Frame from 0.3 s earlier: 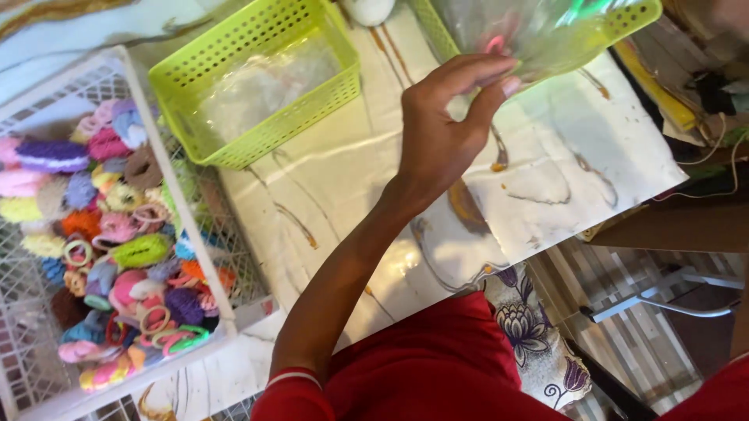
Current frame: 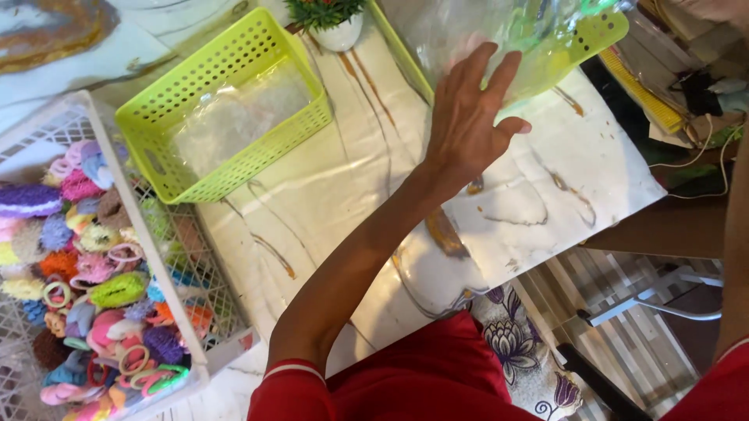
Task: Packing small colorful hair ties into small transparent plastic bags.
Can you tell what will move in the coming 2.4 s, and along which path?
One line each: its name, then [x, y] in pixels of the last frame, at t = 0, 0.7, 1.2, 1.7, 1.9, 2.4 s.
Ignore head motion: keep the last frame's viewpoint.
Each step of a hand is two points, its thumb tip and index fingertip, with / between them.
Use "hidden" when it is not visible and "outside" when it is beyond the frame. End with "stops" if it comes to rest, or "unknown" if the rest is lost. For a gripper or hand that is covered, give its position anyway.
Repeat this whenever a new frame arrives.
clear plastic bag of colorful hair ties: [527, 37] [504, 63] [502, 68] [514, 51] [494, 52] [494, 52]
left hand: [527, 121]/[515, 52] [478, 82]/[482, 45] [488, 83]/[482, 32] [507, 98]/[484, 30] [495, 108]/[453, 41] [318, 247]/[279, 230]
right hand: [653, 26]/[649, 17] [532, 66]/[562, 39] [544, 61]/[549, 49] [577, 22]/[584, 21] outside/[545, 8] [241, 126]/[249, 110]

